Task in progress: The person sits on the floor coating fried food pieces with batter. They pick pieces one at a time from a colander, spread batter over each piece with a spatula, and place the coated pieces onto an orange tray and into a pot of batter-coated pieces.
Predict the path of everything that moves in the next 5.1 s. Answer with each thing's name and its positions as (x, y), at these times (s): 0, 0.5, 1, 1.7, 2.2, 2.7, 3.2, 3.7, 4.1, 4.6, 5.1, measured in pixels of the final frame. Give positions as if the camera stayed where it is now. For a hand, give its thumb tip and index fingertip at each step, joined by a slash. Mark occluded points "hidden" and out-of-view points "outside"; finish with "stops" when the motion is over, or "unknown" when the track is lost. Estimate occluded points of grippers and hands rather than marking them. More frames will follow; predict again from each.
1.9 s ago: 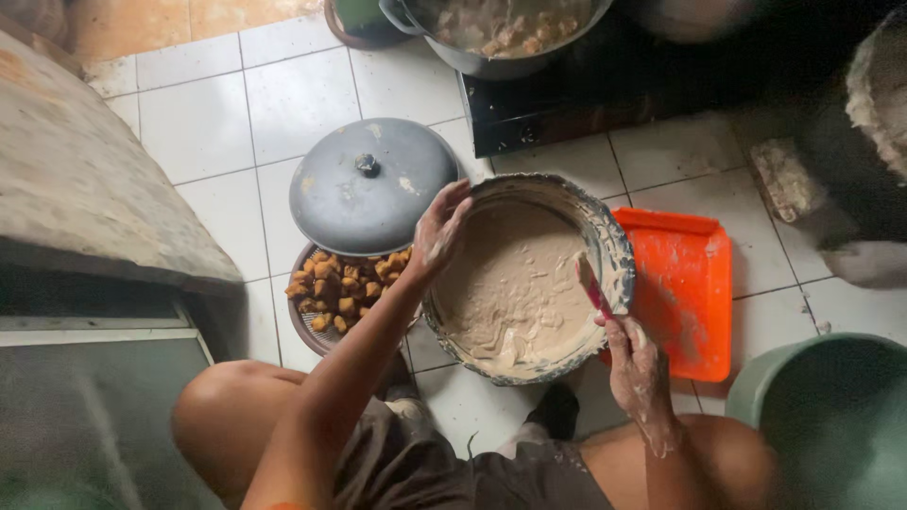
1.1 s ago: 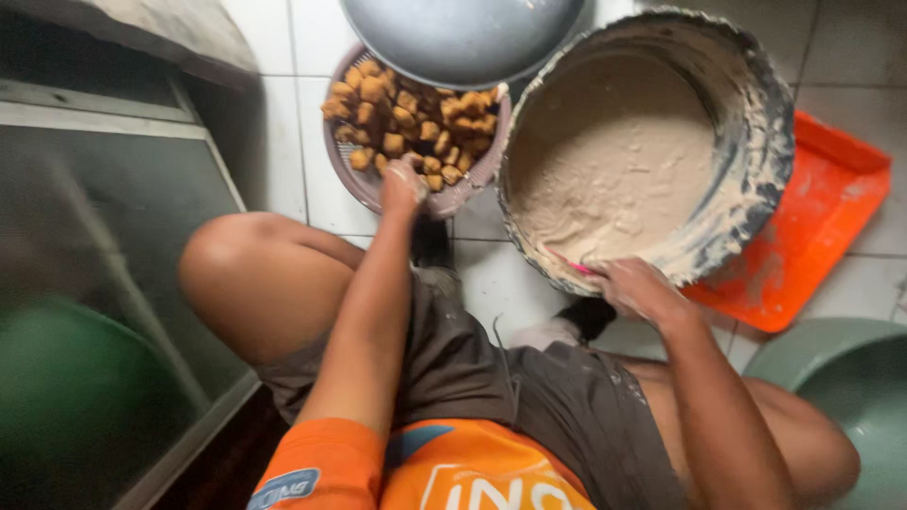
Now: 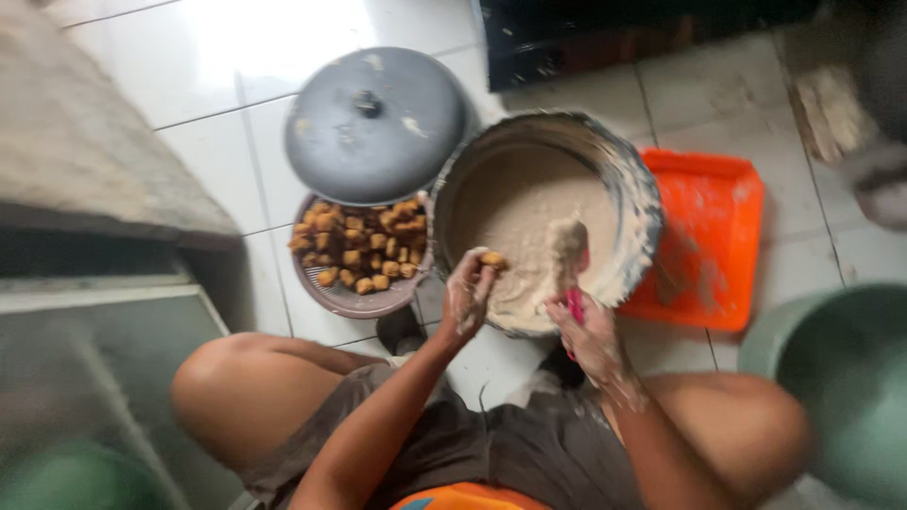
pink spatula: (572, 283) (596, 286) (590, 284) (585, 290) (576, 277) (583, 274) (647, 242) (642, 259) (582, 259) (561, 264) (519, 318)
fried tofu piece: (492, 261) (557, 312) (553, 303) (533, 255) (550, 268) (515, 252) outside hidden hidden hidden hidden
left hand: (488, 263)/(494, 251) (553, 316)/(570, 294) (561, 310)/(556, 300) (530, 254)/(528, 253) (539, 273)/(538, 238) (527, 266)/(520, 242) (491, 4)/(454, 6) (413, 165)/(387, 143) (390, 257)/(374, 252) (371, 250)/(333, 246) (361, 263)/(342, 266)
right hand: (552, 307)/(552, 306) (566, 316)/(567, 305) (563, 313)/(567, 303) (593, 299)/(564, 314) (585, 296)/(581, 289) (592, 296)/(604, 285) (647, 274)/(629, 277) (647, 283)/(627, 280) (599, 282)/(590, 284) (572, 285)/(574, 276) (545, 326)/(539, 319)

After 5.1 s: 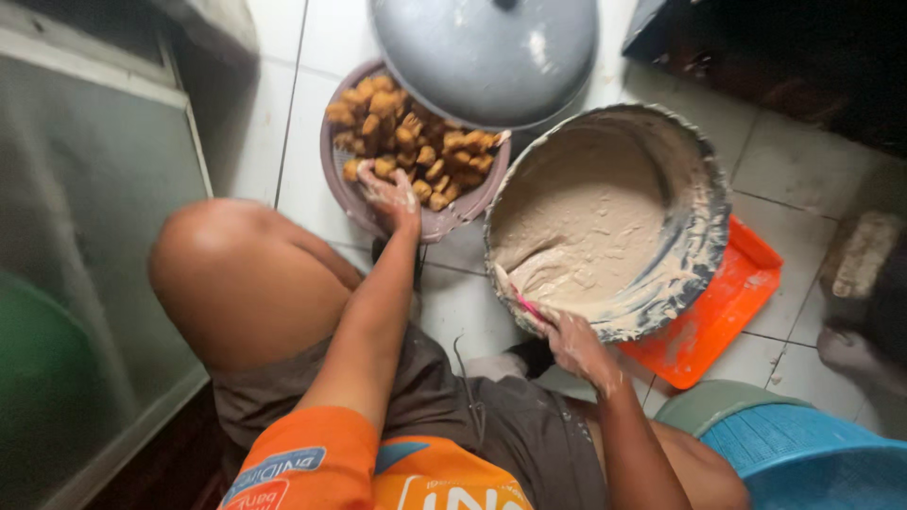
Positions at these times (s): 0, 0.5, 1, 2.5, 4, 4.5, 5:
pink spatula: (523, 302) (628, 281) (628, 295) (627, 311) (636, 284) (648, 236) (582, 231)
fried tofu piece: (383, 167) (569, 282) (574, 310) (621, 296) hidden hidden hidden
left hand: (393, 168)/(370, 159) (559, 275)/(570, 272) (582, 307)/(578, 302) (609, 308)/(613, 293) outside (748, 338)/(815, 287) unknown
right hand: (545, 323)/(540, 312) (595, 289)/(594, 287) (596, 305)/(594, 298) (636, 338)/(608, 342) (635, 319)/(615, 321) (637, 276)/(615, 274) (584, 279)/(582, 286)

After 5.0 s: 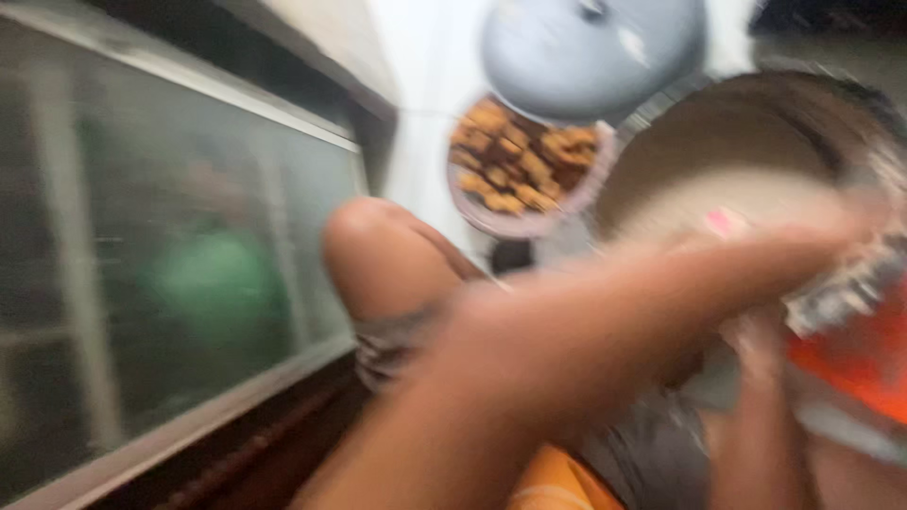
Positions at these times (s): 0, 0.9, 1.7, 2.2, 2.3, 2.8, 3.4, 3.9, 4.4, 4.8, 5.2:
pink spatula: (727, 229) (691, 310) (798, 287) (801, 289) (803, 287) (814, 290) (789, 294) (824, 286) (827, 289) (885, 285) (888, 273)
fried tofu piece: hidden hidden (726, 313) (731, 305) (731, 299) (739, 315) (756, 254) (806, 262) (751, 232) (683, 222) hidden
right hand: (737, 286)/(737, 296) (715, 333)/(704, 330) (726, 305)/(740, 299) (745, 309)/(749, 299) (743, 304)/(747, 297) (771, 312)/(762, 301) (797, 329)/(747, 320) (829, 331)/(815, 320) (827, 330)/(835, 325) (877, 337)/(863, 327) (878, 326)/(847, 316)

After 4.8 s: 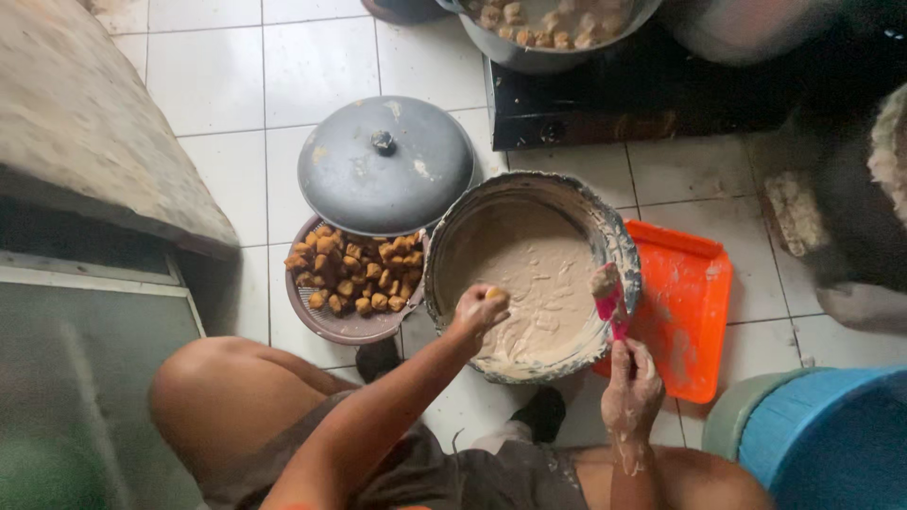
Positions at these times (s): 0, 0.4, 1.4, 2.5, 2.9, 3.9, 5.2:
pink spatula: (612, 307) (614, 299) (517, 349) (577, 336) (587, 339) (549, 329) (541, 330)
fried tofu piece: hidden hidden hidden (534, 355) (545, 362) (523, 317) (504, 308)
left hand: (510, 288)/(502, 279) (488, 125)/(445, 110) (393, 316)/(383, 300) (535, 360)/(532, 341) (530, 358)/(540, 355) (531, 319)/(530, 314) (506, 315)/(503, 289)
right hand: (620, 344)/(615, 340) (622, 336)/(608, 335) (533, 359)/(536, 358) (547, 362)/(560, 357) (556, 362)/(565, 357) (557, 350)/(549, 349) (546, 354)/(548, 355)

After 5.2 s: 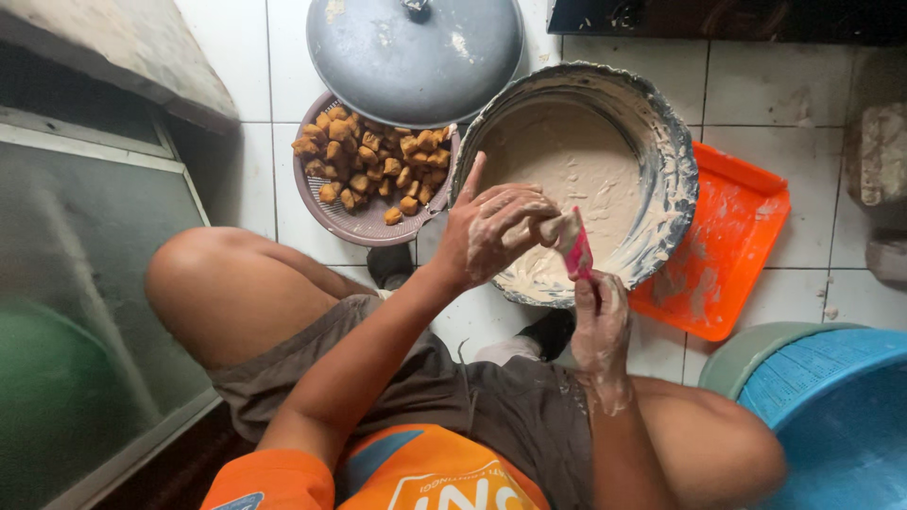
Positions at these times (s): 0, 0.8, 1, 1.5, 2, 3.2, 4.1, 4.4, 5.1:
pink spatula: (578, 255) (636, 262) (629, 267) (551, 255) (546, 275) (621, 266) (605, 267) (587, 279) (621, 272)
fried tofu piece: hidden hidden hidden hidden hidden (570, 281) (573, 245) (569, 247) (582, 252)
left hand: (545, 235)/(548, 205) outside (452, 47)/(437, 3) (380, 189)/(374, 182) (397, 195)/(390, 205) (553, 273)/(549, 260) (573, 245)/(567, 245) (573, 254)/(570, 246) (576, 285)/(575, 229)
right hand: (580, 282)/(580, 281) (635, 277)/(615, 278) (633, 280)/(607, 281) (564, 270)/(563, 266) (561, 290)/(554, 288) (581, 288)/(588, 273) (608, 288)/(577, 285) (597, 292)/(569, 290) (614, 292)/(624, 281)

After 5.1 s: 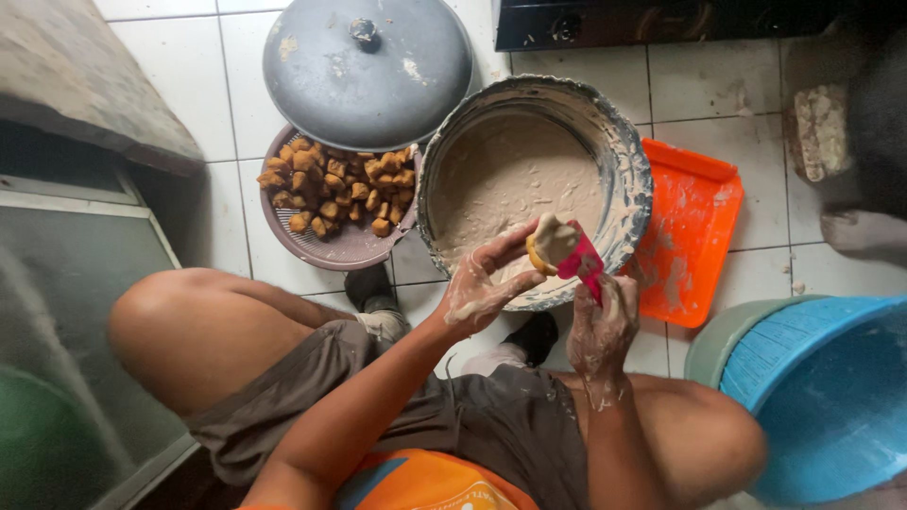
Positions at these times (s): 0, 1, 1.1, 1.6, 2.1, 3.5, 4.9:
pink spatula: (585, 266) (584, 265) (588, 263) (572, 254) (519, 275) (542, 270) (544, 260)
fried tofu piece: (544, 251) (491, 240) (499, 205) hidden hidden hidden hidden
fried tofu piece: hidden hidden hidden hidden hidden (509, 285) (509, 236)
left hand: (541, 282)/(536, 229) (506, 238)/(502, 235) (512, 196)/(508, 191) (424, 53)/(417, 31) (386, 249)/(365, 232) (513, 303)/(503, 288) (506, 263)/(495, 208)
right hand: (581, 286)/(589, 275) (582, 279)/(560, 281) (588, 275)/(565, 276) (576, 268)/(551, 272) (533, 286)/(534, 281) (518, 289)/(525, 282) (547, 278)/(554, 270)

